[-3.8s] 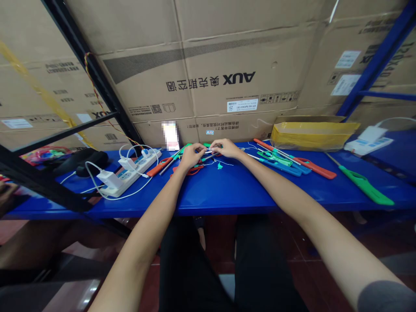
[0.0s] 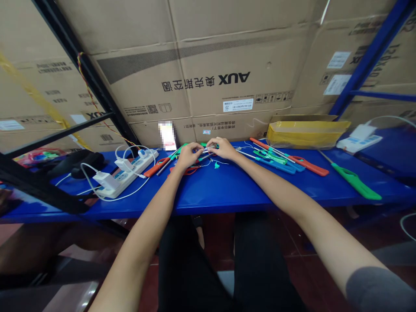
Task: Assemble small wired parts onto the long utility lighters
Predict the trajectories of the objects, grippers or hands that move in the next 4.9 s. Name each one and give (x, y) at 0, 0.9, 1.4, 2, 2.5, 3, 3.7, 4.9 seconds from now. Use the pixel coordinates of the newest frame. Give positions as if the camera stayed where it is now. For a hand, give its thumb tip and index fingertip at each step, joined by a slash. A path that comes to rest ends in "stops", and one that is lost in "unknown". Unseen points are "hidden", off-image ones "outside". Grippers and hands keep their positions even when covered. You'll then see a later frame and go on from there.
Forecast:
right hand: (208, 149)/(206, 148) (206, 150)/(205, 149) (207, 150)/(203, 147) (203, 150)/(204, 151) (203, 148)/(205, 151) (204, 148)/(205, 152) (209, 148)/(210, 155) (210, 146)/(213, 151)

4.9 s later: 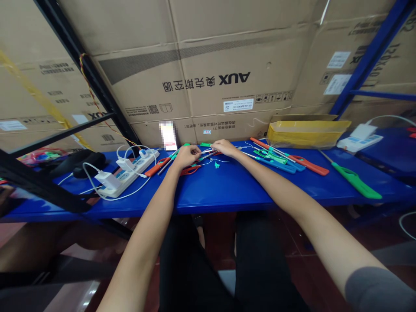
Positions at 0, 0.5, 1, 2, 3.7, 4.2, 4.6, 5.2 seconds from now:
left hand: (199, 155)/(201, 156) (195, 146)/(196, 154) (190, 140)/(193, 150) (192, 140)/(194, 152) (196, 148)/(197, 153) (203, 152)/(204, 151) stops
right hand: (210, 146)/(213, 152) (211, 148)/(214, 153) (213, 148)/(214, 153) (211, 147)/(212, 147) (212, 149)/(210, 150) (206, 150)/(203, 150) stops

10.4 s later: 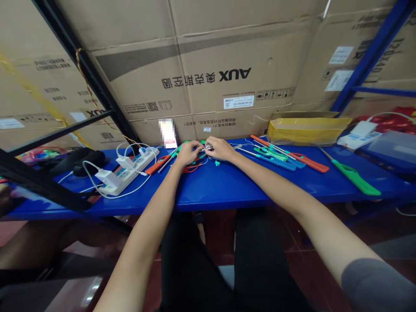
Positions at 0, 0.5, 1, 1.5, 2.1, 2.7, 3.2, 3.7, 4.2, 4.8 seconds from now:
small part with thin white wire: (205, 147) (204, 147) (205, 147) (204, 148) (205, 147) (205, 148) (204, 146) (213, 145) (207, 148) (206, 148)
right hand: (205, 149)/(205, 148) (205, 150)/(205, 149) (206, 150)/(205, 148) (206, 149)/(205, 148) (206, 148)/(206, 148) (206, 150)/(205, 149) (205, 149)/(204, 148) (215, 143)/(213, 143) (210, 148)/(208, 146) (208, 149)/(206, 147)

